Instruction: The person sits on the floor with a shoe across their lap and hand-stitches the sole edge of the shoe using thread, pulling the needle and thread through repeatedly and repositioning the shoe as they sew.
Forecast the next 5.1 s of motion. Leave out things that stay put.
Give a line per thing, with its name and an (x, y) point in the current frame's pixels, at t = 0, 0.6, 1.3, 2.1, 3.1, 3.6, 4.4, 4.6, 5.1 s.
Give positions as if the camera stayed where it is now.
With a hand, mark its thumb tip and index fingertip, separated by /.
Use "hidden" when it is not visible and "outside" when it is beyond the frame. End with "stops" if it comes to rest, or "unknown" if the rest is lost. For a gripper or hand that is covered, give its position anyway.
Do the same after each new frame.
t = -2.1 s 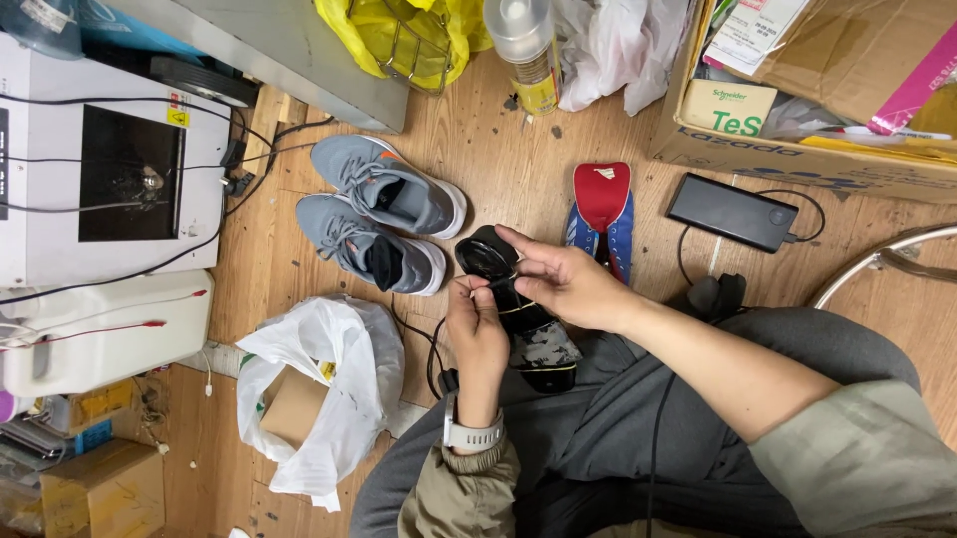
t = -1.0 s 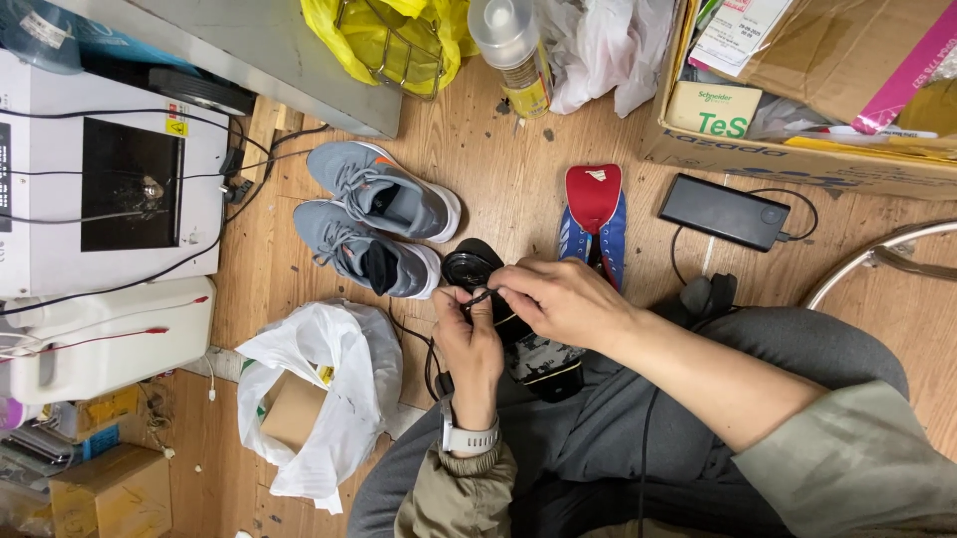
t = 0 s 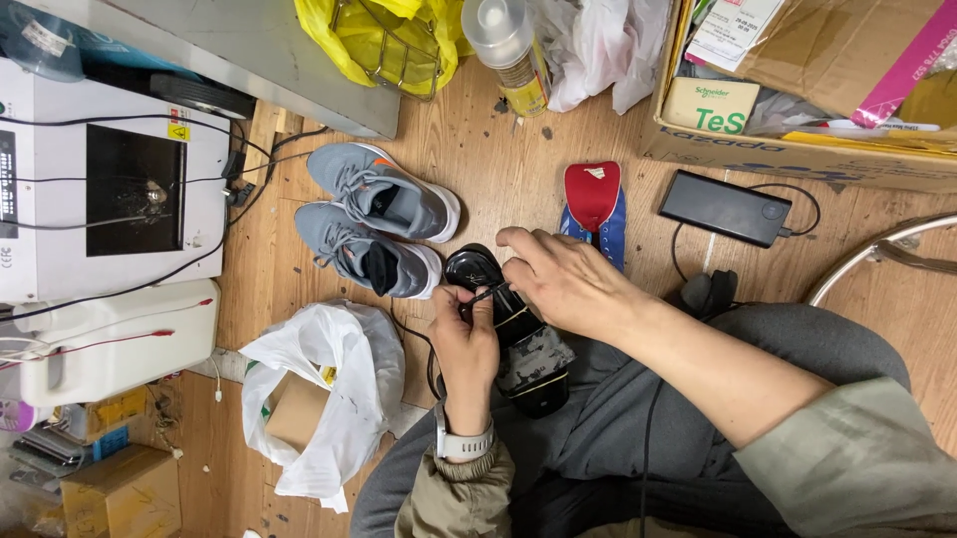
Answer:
black lace cord: (431, 359) (432, 359) (433, 349) (432, 364) (433, 365) (434, 366) (433, 364) (465, 304) (432, 369)
left hand: (482, 291)/(472, 304) (486, 293)/(477, 305) (502, 308)/(490, 307) (485, 295)/(476, 305) (504, 303)/(498, 301) (479, 295)/(473, 306) (490, 300)/(484, 306) (471, 305)/(462, 304) (490, 305)/(482, 309)
right hand: (512, 274)/(520, 279) (510, 289)/(507, 293) (523, 287)/(529, 297) (531, 277)/(519, 285) (516, 285)/(523, 289) (511, 304)/(510, 298) (508, 284)/(523, 289) (525, 282)/(531, 291) (512, 298)/(511, 298)

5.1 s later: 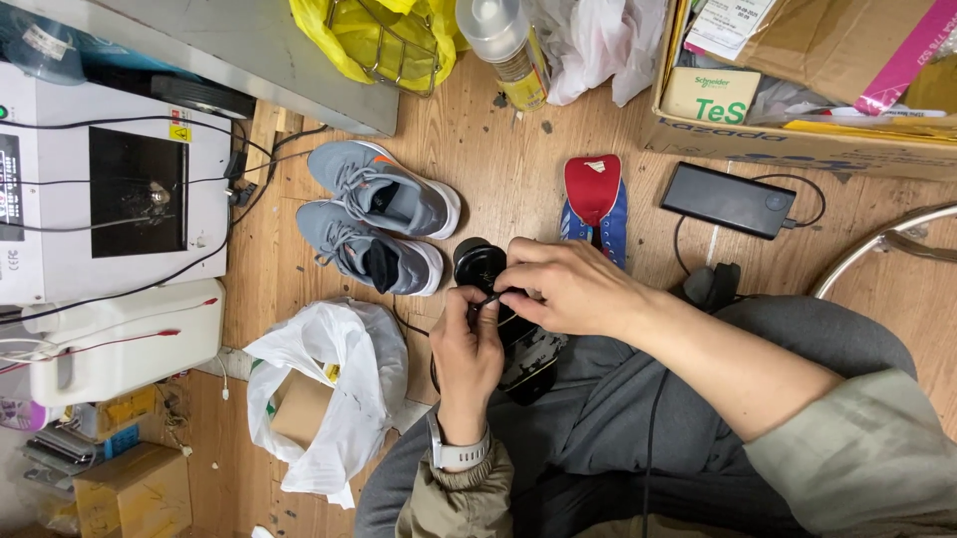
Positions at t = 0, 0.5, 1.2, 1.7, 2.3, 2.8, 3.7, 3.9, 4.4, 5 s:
black sandals bundled with rubber bands: (514, 329) (522, 341) (515, 324) (523, 340) (518, 318) (526, 332) (525, 334) (527, 345) (530, 333) (519, 326)
black lace cord: (432, 366) (434, 367) (434, 364) (432, 346) (438, 368) (435, 366) (442, 372) (442, 369) (440, 352) (480, 305)
left hand: (489, 301)/(481, 305) (495, 306)/(492, 312) (488, 300)/(488, 301) (495, 300)/(498, 300) (493, 302)/(489, 305) (505, 303)/(499, 304) (493, 301)/(486, 307) (496, 301)/(494, 305) (501, 303)/(502, 301) (490, 299)/(487, 304)
right hand: (512, 294)/(510, 294) (505, 293)/(510, 296) (524, 284)/(519, 288) (502, 301)/(536, 303) (519, 278)/(523, 287) (517, 289)/(519, 290) (517, 294)/(526, 305) (518, 296)/(523, 299) (513, 291)/(548, 297) (516, 286)/(529, 294)

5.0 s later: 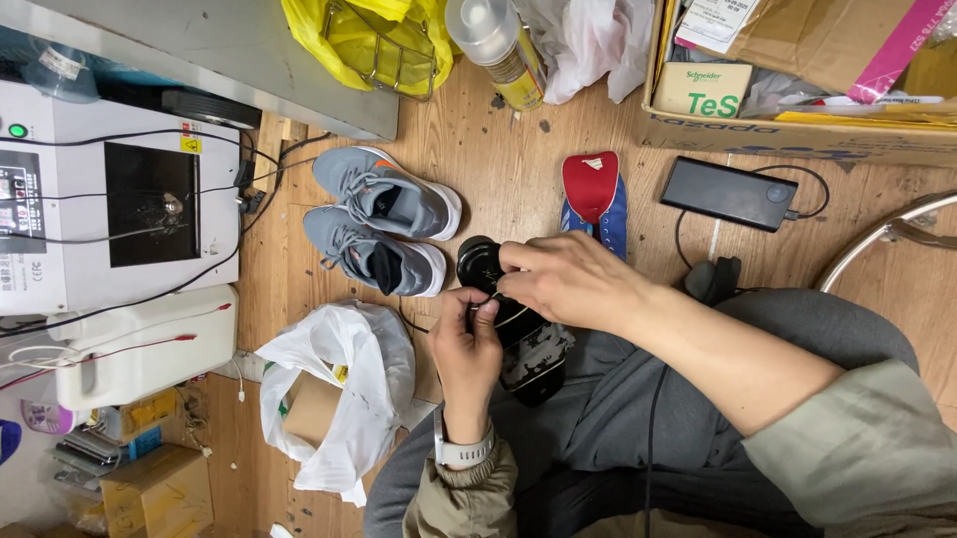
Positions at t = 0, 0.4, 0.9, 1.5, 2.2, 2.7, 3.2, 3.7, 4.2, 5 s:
black sandals bundled with rubber bands: (517, 324) (523, 336) (528, 337) (522, 325) (520, 326) (509, 308) (508, 310) (520, 325) (546, 359) (538, 352)
black lace cord: (478, 303) (439, 365) (442, 360) (442, 364) (443, 363) (460, 329) (459, 301) (488, 331) (449, 297) (464, 287)
left hand: (488, 298)/(485, 303) (487, 299)/(483, 301) (474, 296)/(476, 302) (500, 300)/(482, 282) (495, 295)/(489, 276) (489, 297)/(474, 277) (466, 304)/(454, 287) (465, 297)/(467, 305) (448, 287)/(445, 297) (477, 293)/(466, 290)
right hand: (513, 284)/(526, 292) (515, 290)/(515, 290) (510, 293)/(504, 285) (509, 276)/(483, 269) (514, 286)/(526, 289) (531, 256)/(552, 255) (491, 277)/(488, 262) (488, 290)/(486, 268) (486, 334)/(481, 298) (485, 311)/(472, 287)

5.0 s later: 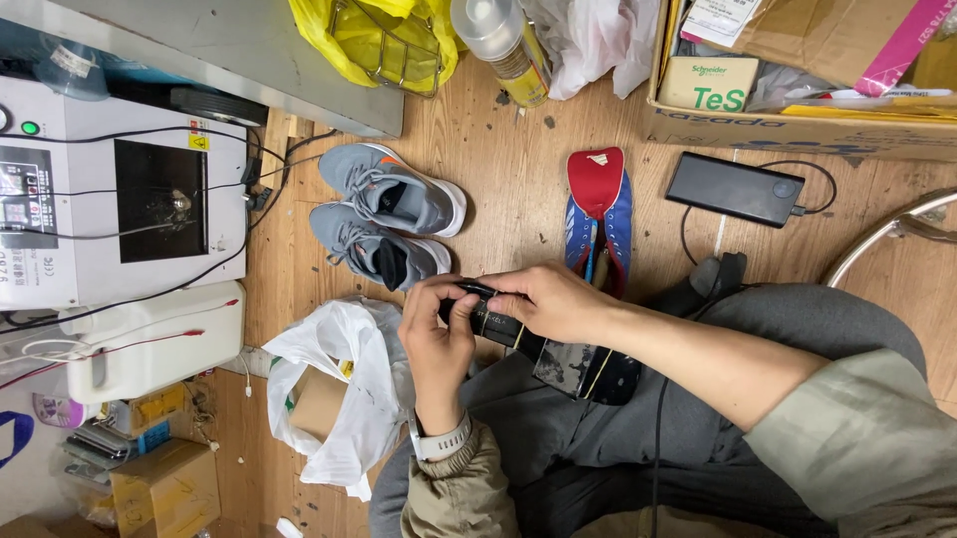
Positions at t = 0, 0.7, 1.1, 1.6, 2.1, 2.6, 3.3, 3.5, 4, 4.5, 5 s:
black sandals bundled with rubber bands: (541, 350) (534, 359) (538, 356) (540, 361) (546, 360) (547, 359) (505, 264) (516, 238) (499, 245) (502, 270) (503, 287)
black lace cord: (467, 285) (449, 303) (457, 287) (479, 283) (484, 283) (482, 292) (511, 291) (550, 329) (512, 260) (500, 261) (511, 304)
left hand: (480, 292)/(469, 288) (431, 285)/(429, 297) (461, 294)/(451, 272) (480, 306)/(474, 306) (477, 294)/(472, 308) (479, 290)/(470, 303) (519, 327)/(514, 340) (550, 400)/(547, 402) (465, 324)/(474, 308) (492, 265)/(498, 274) (493, 264)/(472, 249)
right hand: (488, 309)/(475, 286) (498, 333)/(474, 302) (497, 320)/(475, 297) (501, 321)/(478, 307) (501, 320)/(482, 304) (502, 316)/(483, 305) (522, 234)/(517, 187) (540, 212)/(540, 170) (522, 228)/(518, 175) (507, 252)/(495, 213) (507, 261)/(493, 220)

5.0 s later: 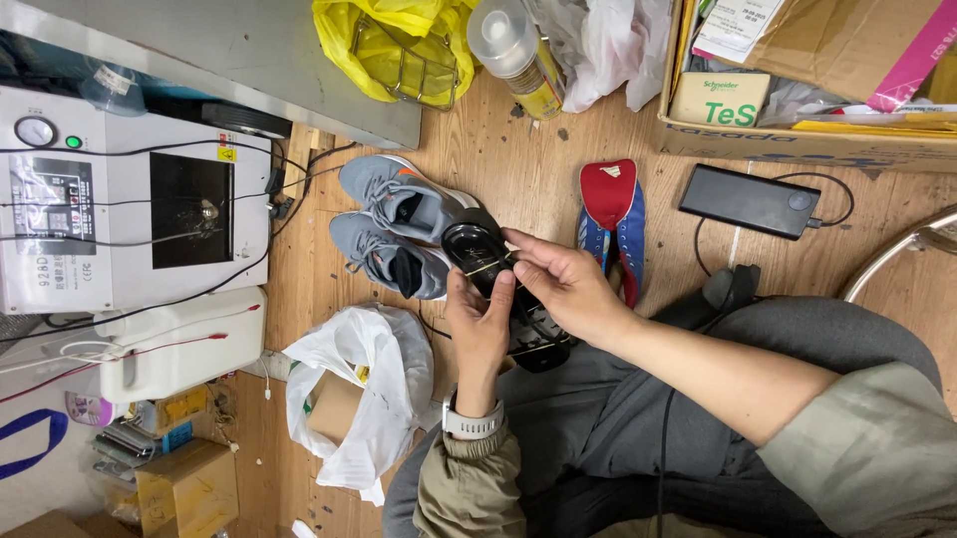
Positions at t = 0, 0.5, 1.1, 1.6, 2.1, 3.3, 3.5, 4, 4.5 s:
black sandals bundled with rubber bands: (514, 294) (516, 311) (520, 329) (530, 328) (525, 327) (522, 324) (527, 326) (532, 334) (541, 327)
black lace cord: (522, 311) (525, 336) (523, 338) (540, 340) (532, 354) (502, 339) (497, 352) (469, 339) (413, 272)
left hand: (505, 272)/(485, 258) (510, 287)/(465, 261) (486, 279)/(490, 277) (517, 303)/(494, 311) (488, 295)/(483, 308) (484, 287)/(483, 296) (479, 288)/(480, 282) (444, 298)/(442, 276) (354, 230)/(350, 229)
right hand: (519, 269)/(505, 230) (511, 277)/(494, 223) (511, 287)/(494, 245) (513, 287)/(487, 239) (513, 296)/(489, 243) (511, 293)/(480, 241) (513, 294)/(479, 242) (515, 301)/(485, 266) (518, 291)/(491, 274)

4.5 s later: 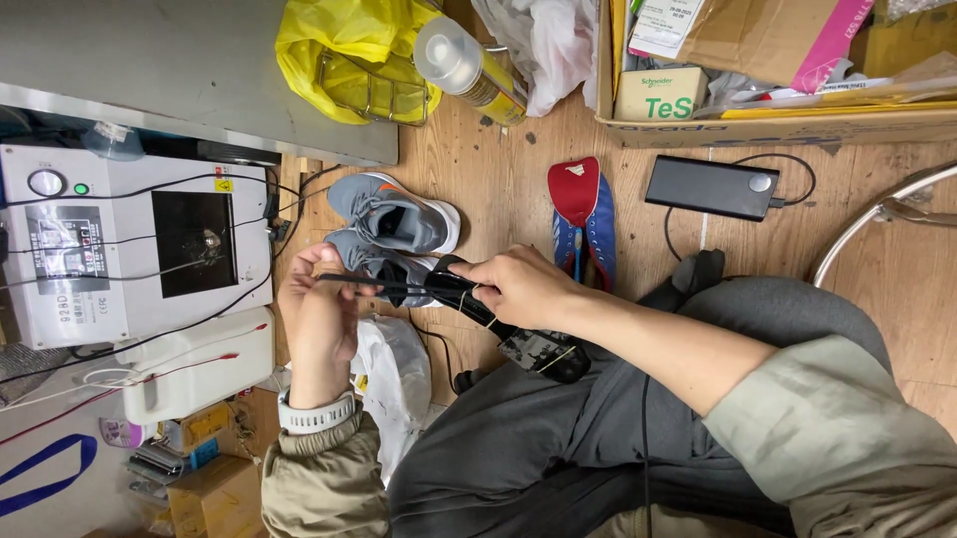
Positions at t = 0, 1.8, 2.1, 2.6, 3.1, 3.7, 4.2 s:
black sandals bundled with rubber bands: (504, 327) (492, 258) (465, 262) (473, 278) (474, 286) (476, 300) (480, 309)
black lace cord: (386, 284) (241, 321) (363, 354) (365, 348) (362, 344) stops
left hand: (327, 250)/(324, 250) (47, 479)/(72, 473) (313, 404)/(280, 365) (452, 262)/(447, 255) (457, 268)/(454, 263) (457, 268)/(454, 267) (461, 274)/(422, 256)
right hand: (479, 296)/(455, 280) (493, 230)/(468, 198) (476, 243)/(456, 202) (479, 260)/(457, 216) (482, 270)/(454, 218) (483, 275)/(446, 226) (480, 271)/(470, 261)

